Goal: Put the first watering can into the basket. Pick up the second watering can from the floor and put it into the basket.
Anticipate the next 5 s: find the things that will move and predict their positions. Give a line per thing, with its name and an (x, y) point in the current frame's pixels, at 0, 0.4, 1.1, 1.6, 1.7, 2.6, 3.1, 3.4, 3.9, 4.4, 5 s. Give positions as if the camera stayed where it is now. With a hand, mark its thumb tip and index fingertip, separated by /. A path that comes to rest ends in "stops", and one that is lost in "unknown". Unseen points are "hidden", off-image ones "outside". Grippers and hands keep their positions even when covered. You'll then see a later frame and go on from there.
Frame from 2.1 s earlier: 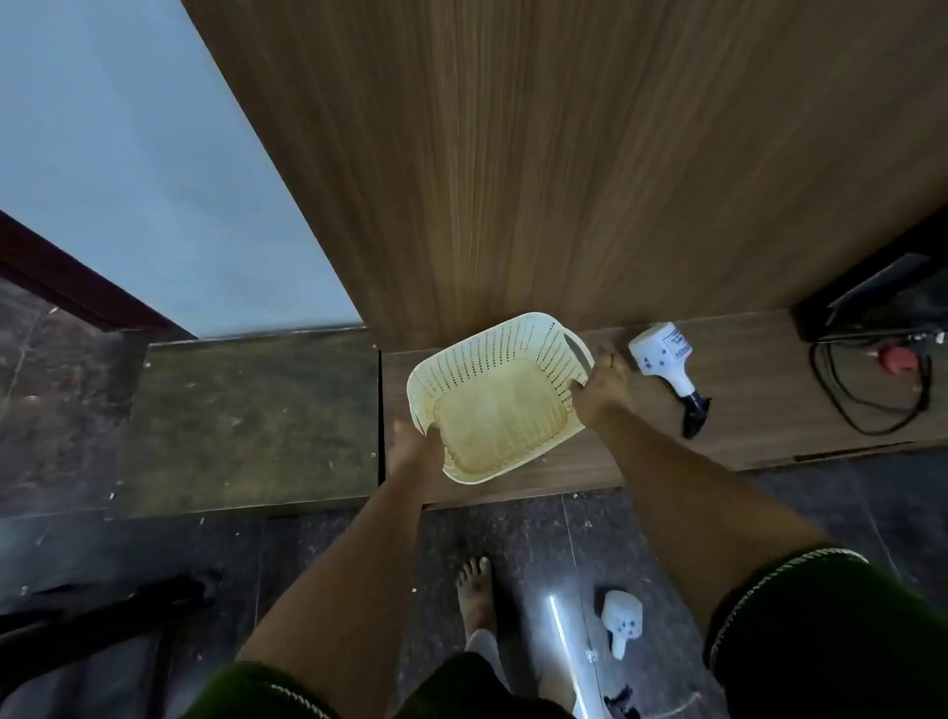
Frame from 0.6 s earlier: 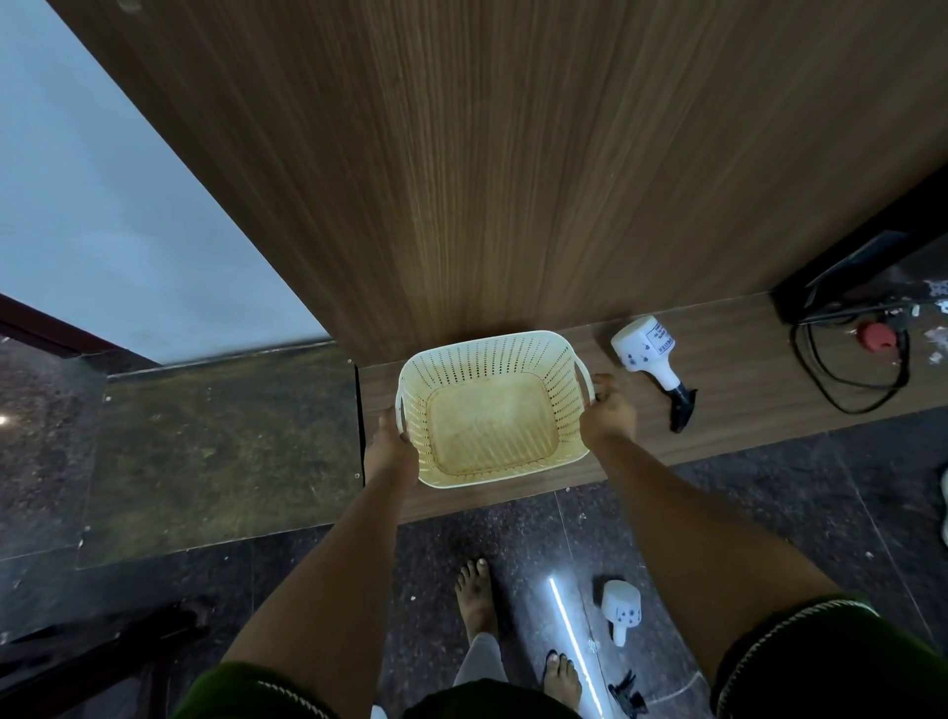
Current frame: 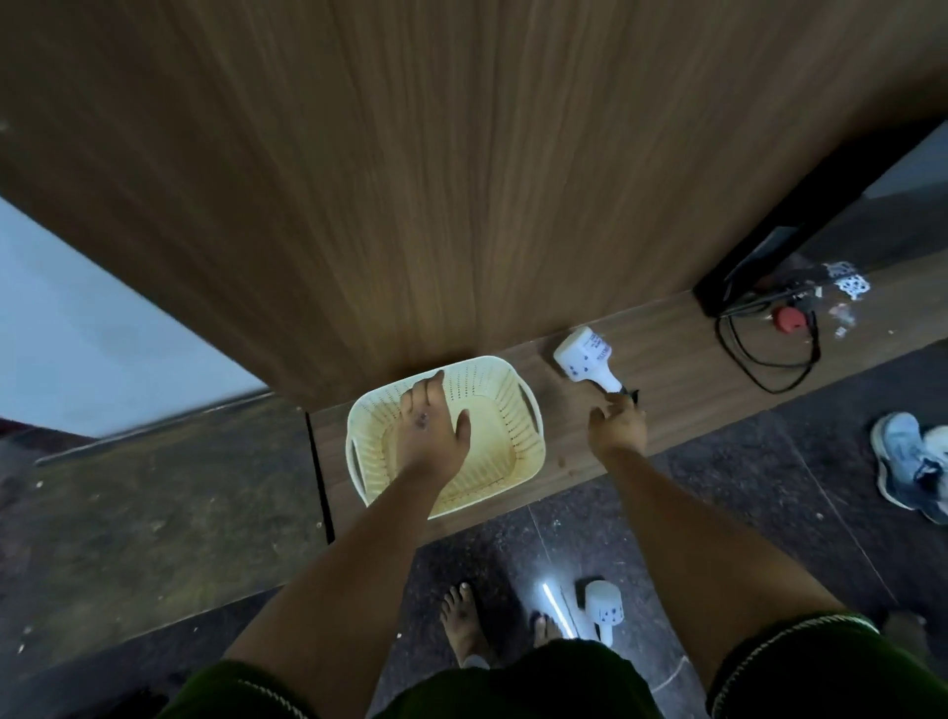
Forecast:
white spray bottle with black trigger: (590, 362) (590, 362) (592, 365) (587, 337) (580, 329) (405, 431) (398, 438) stops
left hand: (463, 412)/(436, 375) (562, 368)/(539, 332) (589, 365)/(565, 339) (592, 325)/(554, 324) (584, 318)/(548, 324) (391, 452)/(400, 453) (385, 446)/(391, 446) (379, 444)/(385, 441) (375, 438)/(363, 432) (348, 474)/(338, 464) outside
right hand: (598, 410)/(609, 397) (635, 414)/(654, 413) (636, 407)/(632, 403) (656, 362)/(651, 363) (661, 340)/(657, 339) (420, 427)/(402, 431) (402, 422)/(379, 419) (393, 422)/(375, 420) (400, 424)/(378, 398) (398, 446)/(383, 415) (397, 675)/(375, 653)

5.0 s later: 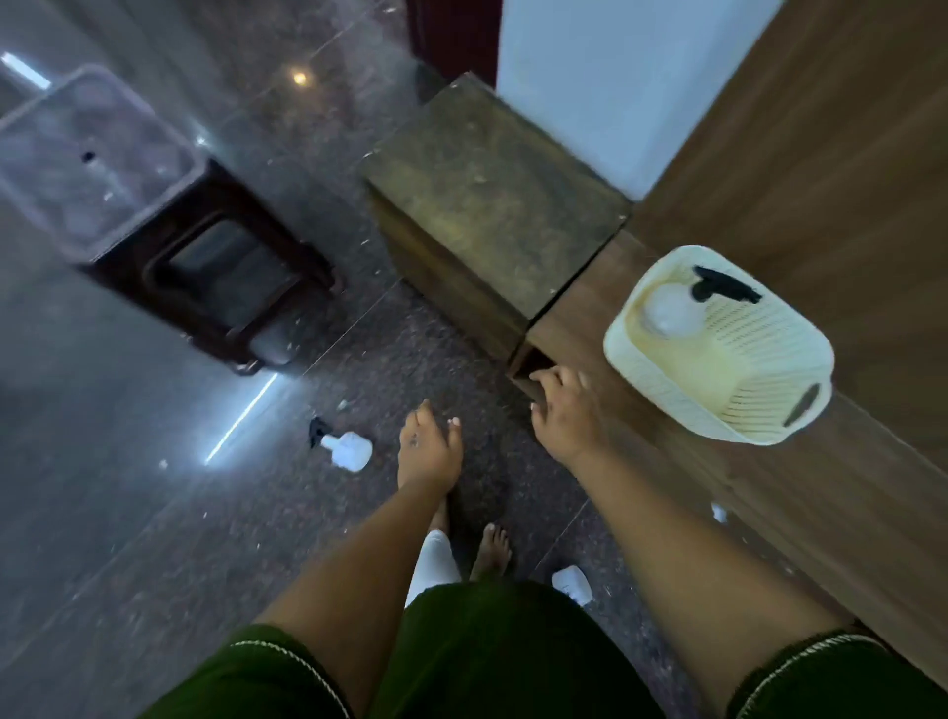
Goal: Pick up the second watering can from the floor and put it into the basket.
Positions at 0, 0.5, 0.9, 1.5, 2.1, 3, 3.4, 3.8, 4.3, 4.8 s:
white spray bottle with black trigger: (345, 449) (345, 449) (345, 449) (343, 450) (315, 448) (296, 392) (399, 357) (546, 384) (756, 389) (789, 355)
left hand: (454, 418)/(425, 402) (286, 499)/(265, 507) (295, 471)/(280, 482) (329, 448)/(330, 462) (303, 439)/(312, 454) (320, 418)/(278, 387) (408, 408)/(379, 345) (534, 450)/(538, 359) (766, 421)/(757, 353) (792, 341)/(809, 334)
right hand: (535, 406)/(535, 381) (374, 461)/(370, 436) (337, 460)/(334, 435) (333, 445)/(349, 426) (311, 447)/(320, 433) (313, 392)/(315, 347) (392, 328)/(419, 309) (581, 329)/(622, 325) (813, 357)/(837, 354) (807, 344)/(843, 333)

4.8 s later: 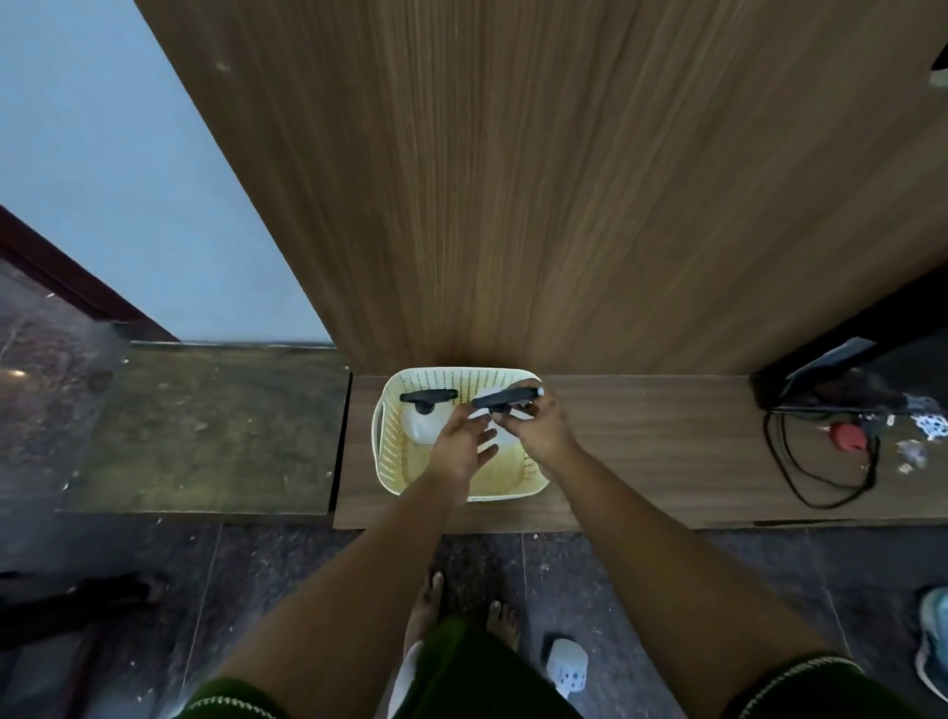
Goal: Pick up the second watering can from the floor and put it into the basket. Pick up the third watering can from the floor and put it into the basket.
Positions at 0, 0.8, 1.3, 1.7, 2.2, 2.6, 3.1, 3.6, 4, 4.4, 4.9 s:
left hand: (482, 425)/(490, 407) (488, 413)/(481, 402) (495, 418)/(480, 395) (496, 421)/(478, 398) (458, 441)/(452, 435) (331, 513)/(321, 515) outside outside outside outside outside
right hand: (494, 417)/(505, 395) (489, 417)/(498, 396) (493, 411)/(507, 395) (501, 425)/(523, 394) (502, 443)/(511, 440) (407, 477)/(417, 463) outside outside outside outside outside

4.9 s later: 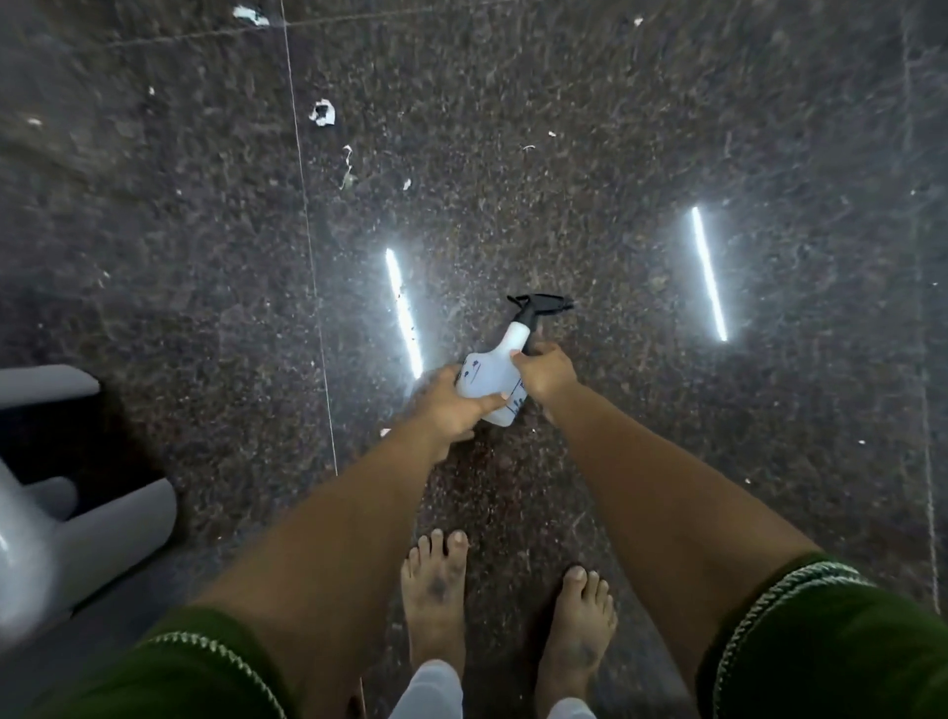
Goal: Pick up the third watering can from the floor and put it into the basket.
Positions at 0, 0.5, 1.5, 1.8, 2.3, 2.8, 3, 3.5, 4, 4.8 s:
white spray bottle with black trigger: (495, 375) (516, 360) hidden hidden hidden hidden hidden hidden hidden hidden
left hand: (505, 391)/(473, 372) (566, 416)/(490, 340) unknown
right hand: (514, 350)/(535, 348) (534, 339)/(549, 325) unknown

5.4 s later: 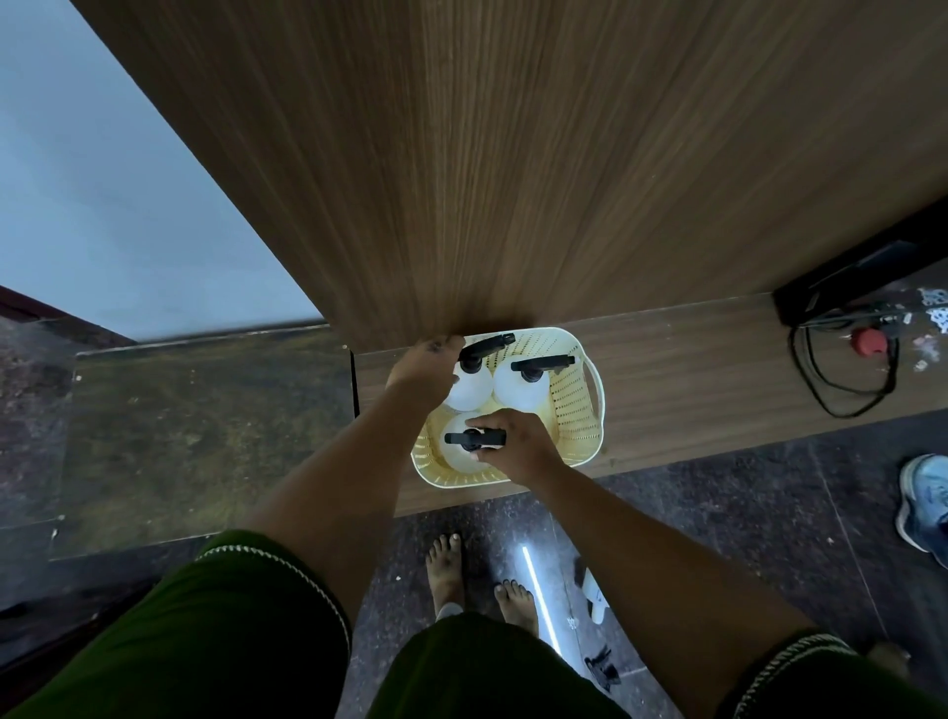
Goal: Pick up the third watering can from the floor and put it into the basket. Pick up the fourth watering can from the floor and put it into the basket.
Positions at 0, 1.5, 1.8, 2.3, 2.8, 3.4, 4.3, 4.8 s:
white spray bottle with black trigger: (470, 381) (513, 423) hidden hidden hidden hidden hidden hidden
white spray bottle with black trigger: (468, 440) (508, 474) hidden hidden hidden hidden hidden hidden
white spray bottle body with blue dots: (594, 594) (594, 594) (594, 594) (605, 595) (606, 579) (590, 545) (600, 573) (609, 562)
black trigger spray head with tube: (603, 667) (603, 667) (603, 667) (601, 667) (603, 649) (649, 654) (643, 615) (635, 604)
left hand: (452, 372)/(454, 345) (649, 678)/(641, 617) (629, 672)/(621, 624) (605, 618)/(627, 594) (617, 597)/(611, 558) (602, 564)/(587, 526) (608, 591)/(605, 552) (615, 584)/(610, 542)
right hand: (475, 458)/(471, 425) outside/(708, 718) outside (597, 675)/(619, 667) (602, 659)/(613, 650) (650, 647)/(649, 649) (637, 614)/(641, 615) (641, 597)/(631, 598)

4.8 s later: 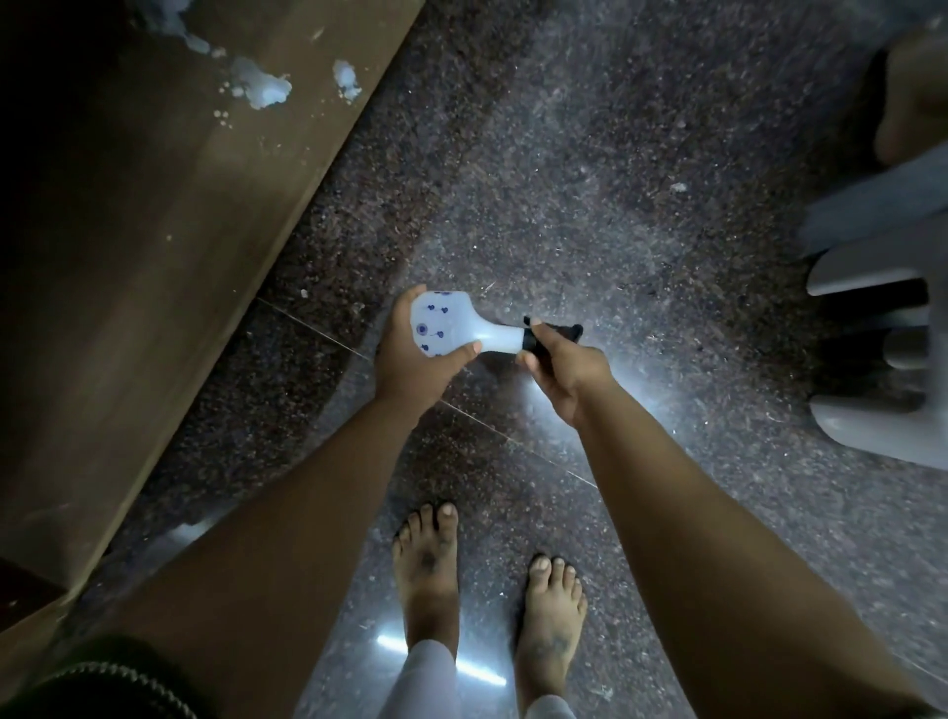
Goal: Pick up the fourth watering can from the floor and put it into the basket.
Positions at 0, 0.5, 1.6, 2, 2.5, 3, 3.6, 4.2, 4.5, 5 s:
white spray bottle body with blue dots: (452, 326) (425, 301) (465, 241) (452, 181) (478, 225) (421, 287) (409, 366) hidden hidden hidden
black trigger spray head with tube: (550, 338) (577, 246) outside outside outside (594, 77) (572, 196) hidden hidden hidden
left hand: (479, 349)/(422, 295) (465, 311)/(377, 263) (479, 134)/(449, 227) (485, 97)/(388, 167) (404, 132)/(508, 189) (386, 229)/(412, 231) (372, 299)/(415, 319) unknown
right hand: (534, 323)/(527, 339) (572, 170)/(509, 230) (496, 1)/(488, 8) outside (591, 45)/(555, 45) (551, 118)/(494, 131) (522, 201)/(464, 244) unknown

